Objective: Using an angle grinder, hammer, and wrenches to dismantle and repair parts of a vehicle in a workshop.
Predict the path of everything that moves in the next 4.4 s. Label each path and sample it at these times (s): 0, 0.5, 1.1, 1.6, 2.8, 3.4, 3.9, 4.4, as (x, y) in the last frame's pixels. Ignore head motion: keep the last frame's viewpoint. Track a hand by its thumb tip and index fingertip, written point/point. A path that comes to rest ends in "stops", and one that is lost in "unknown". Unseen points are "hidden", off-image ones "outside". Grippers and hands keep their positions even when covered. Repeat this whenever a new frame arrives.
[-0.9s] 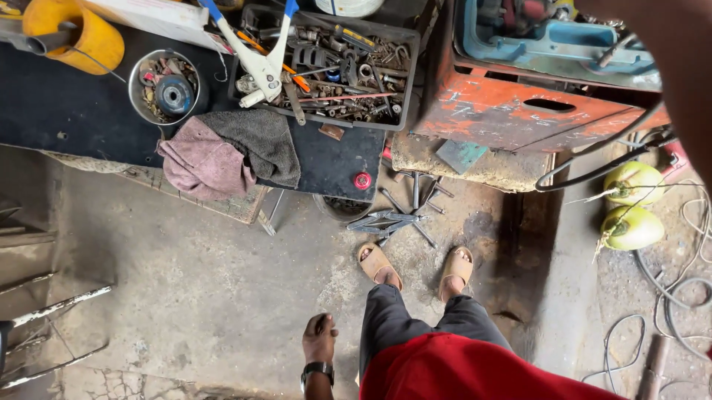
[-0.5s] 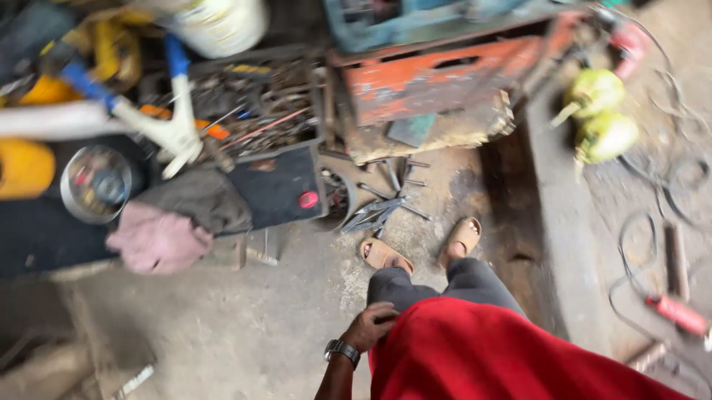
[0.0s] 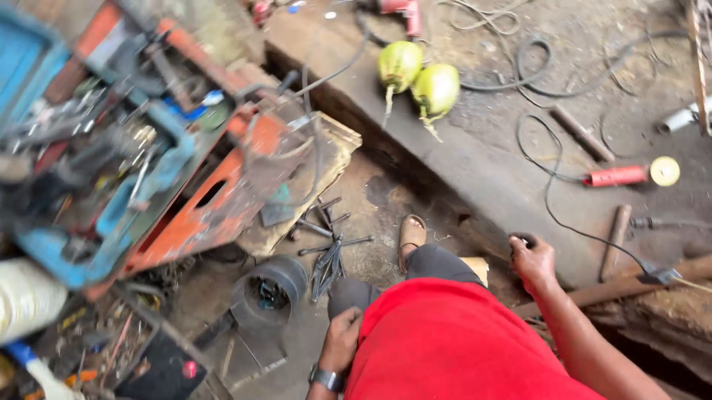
dark metal rod wrench: (523, 239) (564, 215) (671, 184) outside outside outside outside outside
left hand: (366, 316)/(361, 332) (461, 209)/(453, 220) (515, 87)/(505, 99) outside/(499, 14) outside outside outside outside
right hand: (511, 237)/(507, 242) (571, 224)/(572, 225) (672, 187)/(667, 200) outside outside outside outside outside

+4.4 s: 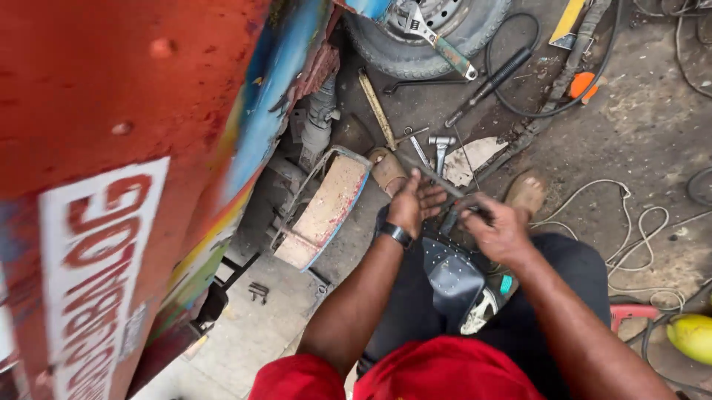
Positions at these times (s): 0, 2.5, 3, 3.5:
metal hammer with black handle: hidden (457, 137) (405, 121) (414, 126)
chrome T-shaped socket wrench: (442, 152) hidden (387, 50) (377, 51)
right hand: (466, 209)/(459, 208) (437, 142)/(442, 139) (392, 132)/(396, 136) (392, 135)/(399, 129)

